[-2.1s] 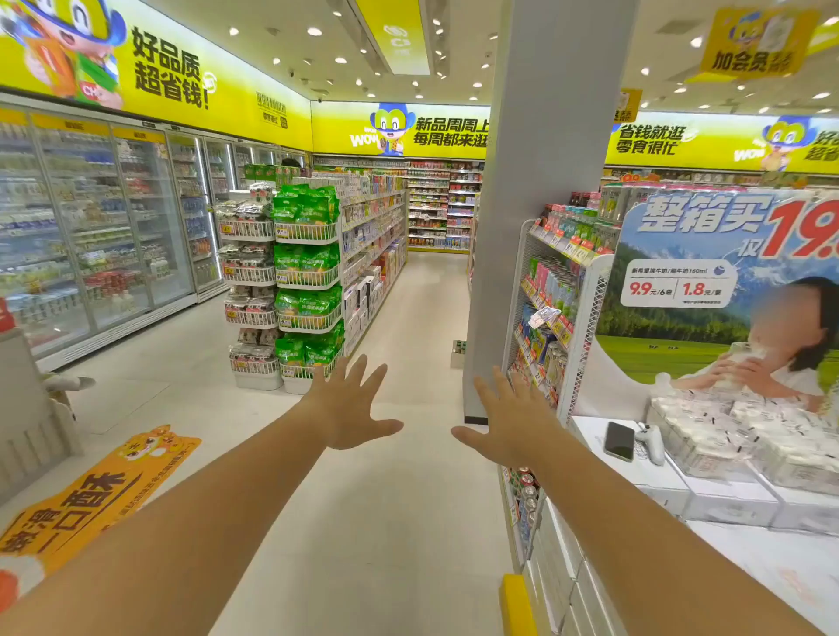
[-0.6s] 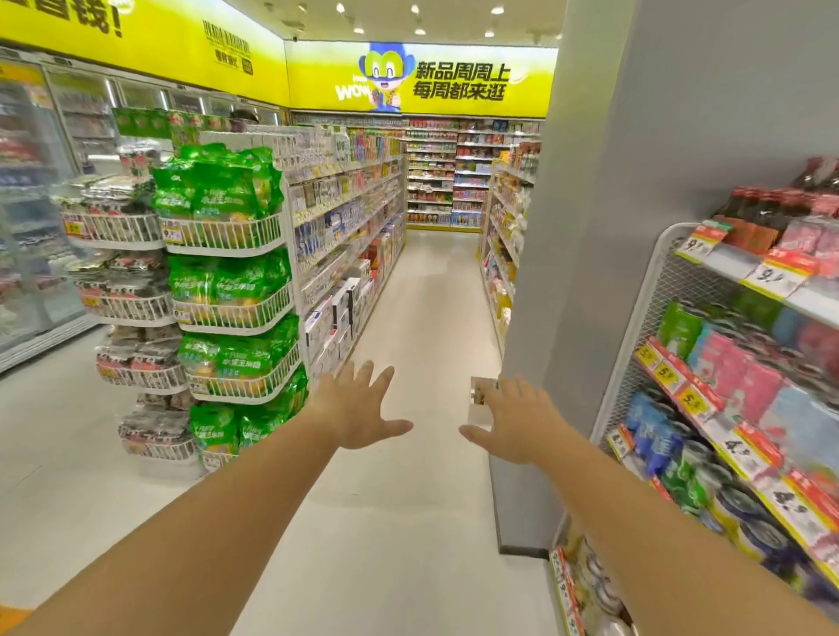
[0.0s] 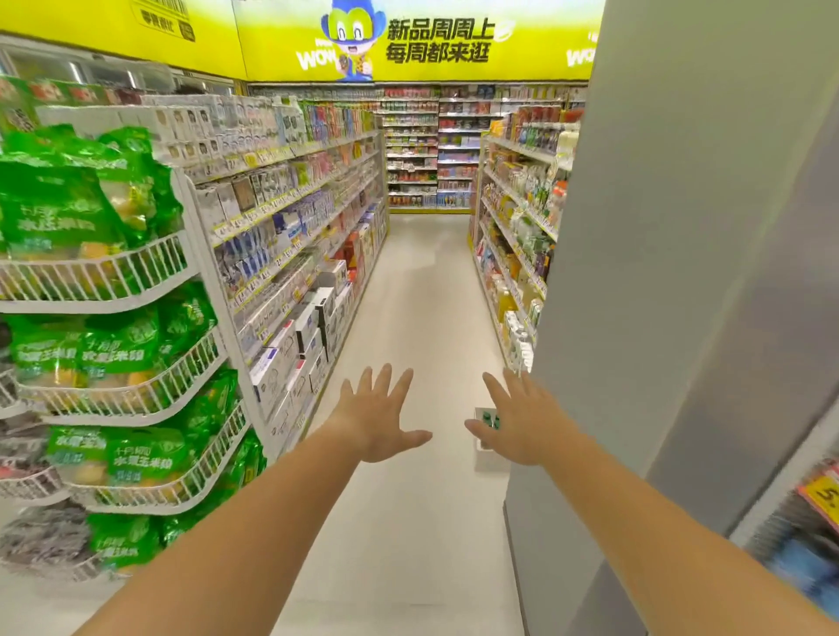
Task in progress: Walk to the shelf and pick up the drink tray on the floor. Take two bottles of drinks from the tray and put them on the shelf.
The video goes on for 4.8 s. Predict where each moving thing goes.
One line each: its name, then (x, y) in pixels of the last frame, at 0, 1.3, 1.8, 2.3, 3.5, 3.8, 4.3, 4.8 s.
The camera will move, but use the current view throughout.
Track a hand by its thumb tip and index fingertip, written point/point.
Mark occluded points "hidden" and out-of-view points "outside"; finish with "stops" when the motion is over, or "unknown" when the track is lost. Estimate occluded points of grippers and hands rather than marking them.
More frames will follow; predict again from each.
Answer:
beige Starbucks coffee bottle with green cap: hidden (485, 414) (485, 414) (485, 414) (504, 386) (528, 348) (568, 303) (616, 322)
beige Starbucks coffee bottle with green cap: hidden (487, 425) (487, 425) (487, 425) (498, 396) (528, 365) (573, 318) (619, 330)
left hand: (430, 429)/(408, 363) (465, 305)/(479, 293) (485, 337)/(506, 333) (481, 390)/(497, 394) (500, 387)/(509, 386) (523, 347)/(528, 347) (559, 298)/(564, 300) (609, 315)/(612, 312)
right hand: (470, 416)/(489, 368) (484, 319)/(507, 317) (493, 351)/(512, 358) (481, 404)/(494, 411) (494, 395)/(500, 395) (522, 363)/(527, 363) (564, 311)/(571, 313) (606, 323)/(616, 323)

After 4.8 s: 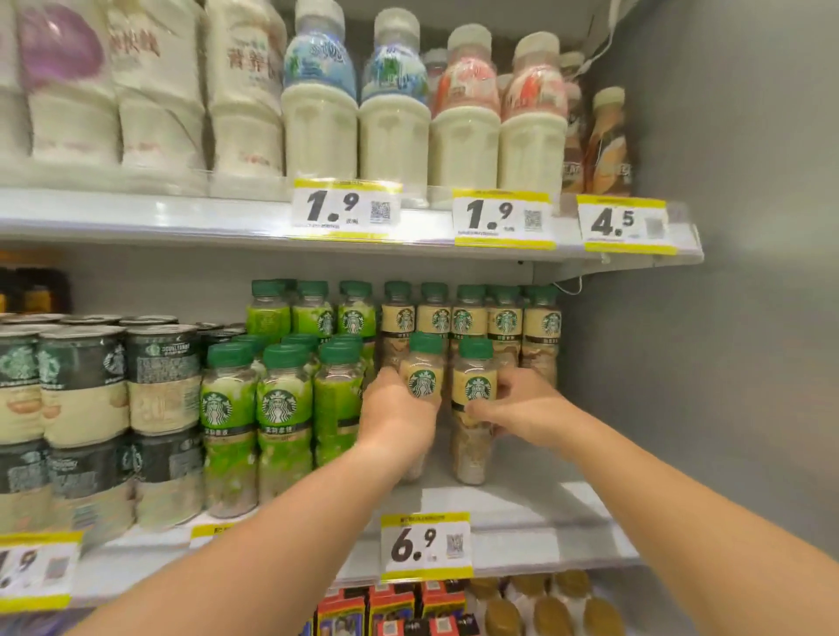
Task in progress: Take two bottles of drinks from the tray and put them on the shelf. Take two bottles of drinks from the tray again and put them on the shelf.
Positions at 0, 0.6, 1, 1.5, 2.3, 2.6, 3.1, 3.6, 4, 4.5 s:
beige Starbucks coffee bottle with green cap: (421, 404) (398, 402) stops
beige Starbucks coffee bottle with green cap: (473, 409) (444, 403) (438, 402) (440, 401) (436, 391) stops
left hand: (433, 390)/(412, 382) (398, 434)/(386, 424) (394, 439)/(387, 433) (400, 440)/(388, 432) outside/(401, 510) outside outside outside outside outside
right hand: (465, 411)/(465, 395) (438, 452)/(440, 434) (430, 447)/(446, 424) (430, 448)/(447, 426) (429, 615)/(484, 497) outside outside outside outside outside

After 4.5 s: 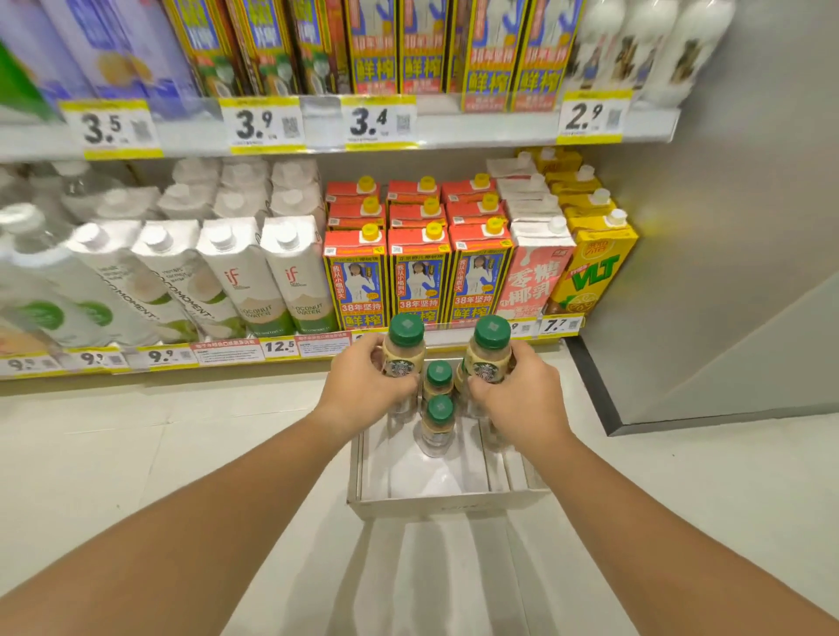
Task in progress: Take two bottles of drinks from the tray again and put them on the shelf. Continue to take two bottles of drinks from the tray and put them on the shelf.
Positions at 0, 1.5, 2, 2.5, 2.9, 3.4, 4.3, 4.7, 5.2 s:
beige Starbucks coffee bottle with green cap: (404, 363) outside outside outside outside stops
beige Starbucks coffee bottle with green cap: (484, 366) outside outside outside outside outside outside stops
left hand: (421, 381)/(405, 356) outside outside outside outside outside outside (531, 82)/outside (458, 419)/(414, 356)
right hand: (473, 377)/(489, 360) outside outside outside outside outside outside (622, 111)/(692, 19) (525, 411)/(569, 366)

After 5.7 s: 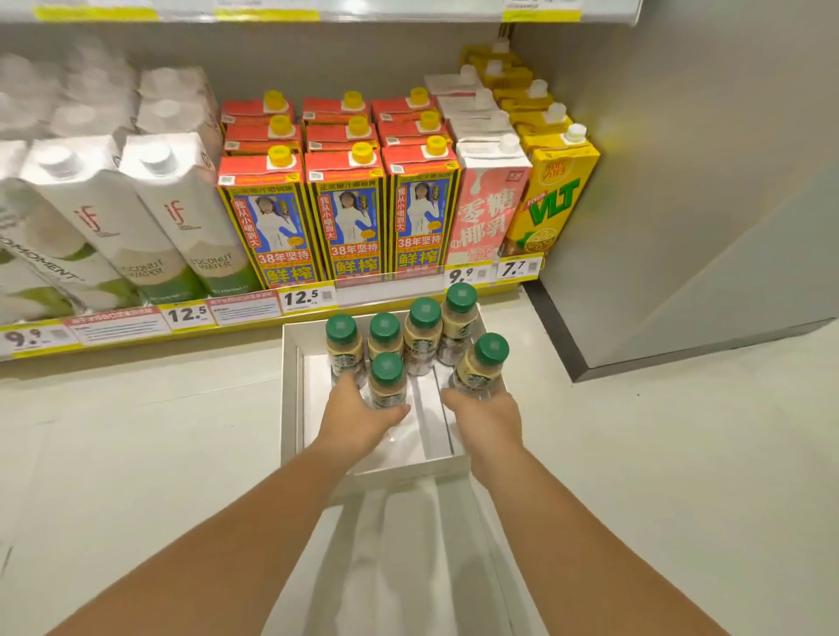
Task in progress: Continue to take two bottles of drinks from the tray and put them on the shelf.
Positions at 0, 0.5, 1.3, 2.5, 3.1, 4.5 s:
beige Starbucks coffee bottle with green cap: (385, 391) (384, 383) outside hidden hidden hidden
beige Starbucks coffee bottle with green cap: (477, 372) (470, 358) outside outside outside outside
left hand: (409, 408)/(368, 369) (401, 405)/(386, 373) outside unknown
right hand: (443, 395)/(467, 373) (444, 363)/(465, 356) outside outside outside outside

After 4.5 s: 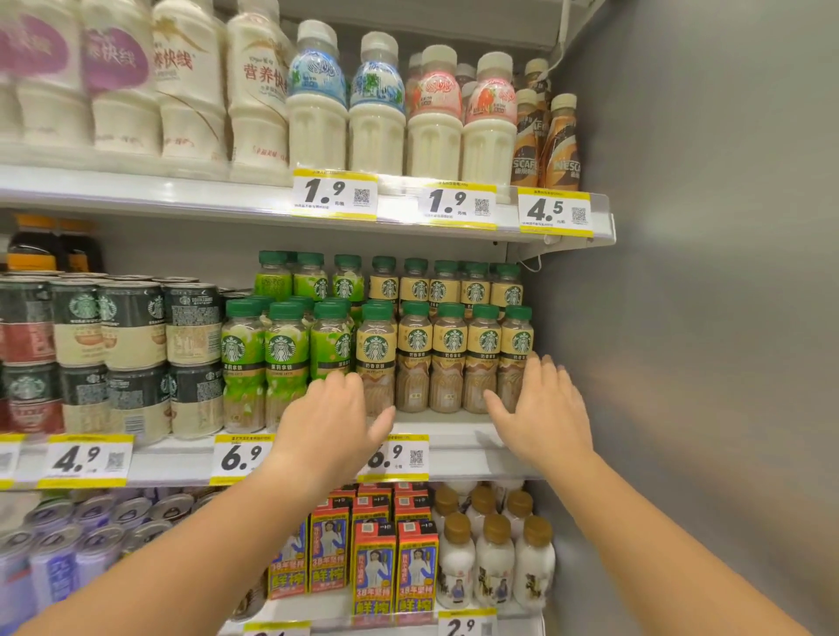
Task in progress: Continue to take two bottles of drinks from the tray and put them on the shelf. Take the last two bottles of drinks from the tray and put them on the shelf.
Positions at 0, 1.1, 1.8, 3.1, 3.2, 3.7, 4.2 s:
beige Starbucks coffee bottle with green cap: outside outside outside outside outside (333, 401) (415, 359)
beige Starbucks coffee bottle with green cap: outside outside outside outside outside (465, 426) (474, 359)
left hand: (392, 401)/(353, 404) outside outside outside outside (357, 425)/(341, 424) (435, 378)/(417, 379)
right hand: (489, 388)/(533, 356) outside outside outside outside (450, 435)/(469, 441) (456, 361)/(484, 365)

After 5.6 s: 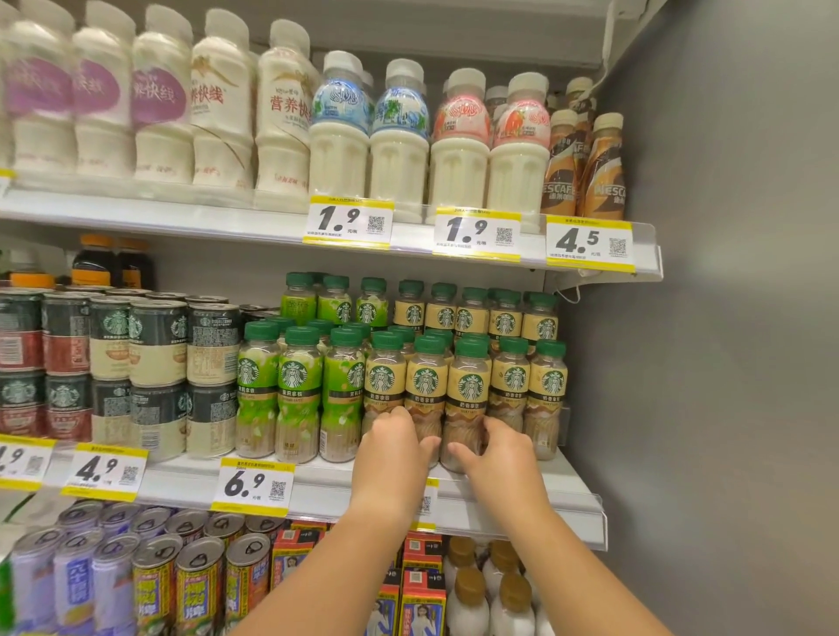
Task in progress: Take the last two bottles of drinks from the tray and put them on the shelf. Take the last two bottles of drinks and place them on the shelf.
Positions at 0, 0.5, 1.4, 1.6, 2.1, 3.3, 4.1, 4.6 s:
beige Starbucks coffee bottle with green cap: outside outside outside outside outside outside (479, 414) (518, 413)
beige Starbucks coffee bottle with green cap: outside outside outside outside outside outside (581, 436) (574, 418)
left hand: (435, 428)/(407, 429) (438, 448)/(410, 422) outside outside outside outside (510, 430)/(493, 414) (535, 428)/(518, 407)
right hand: (451, 439)/(478, 421) (447, 448)/(487, 425) outside outside outside outside (553, 458)/(570, 436) (546, 436)/(560, 412)

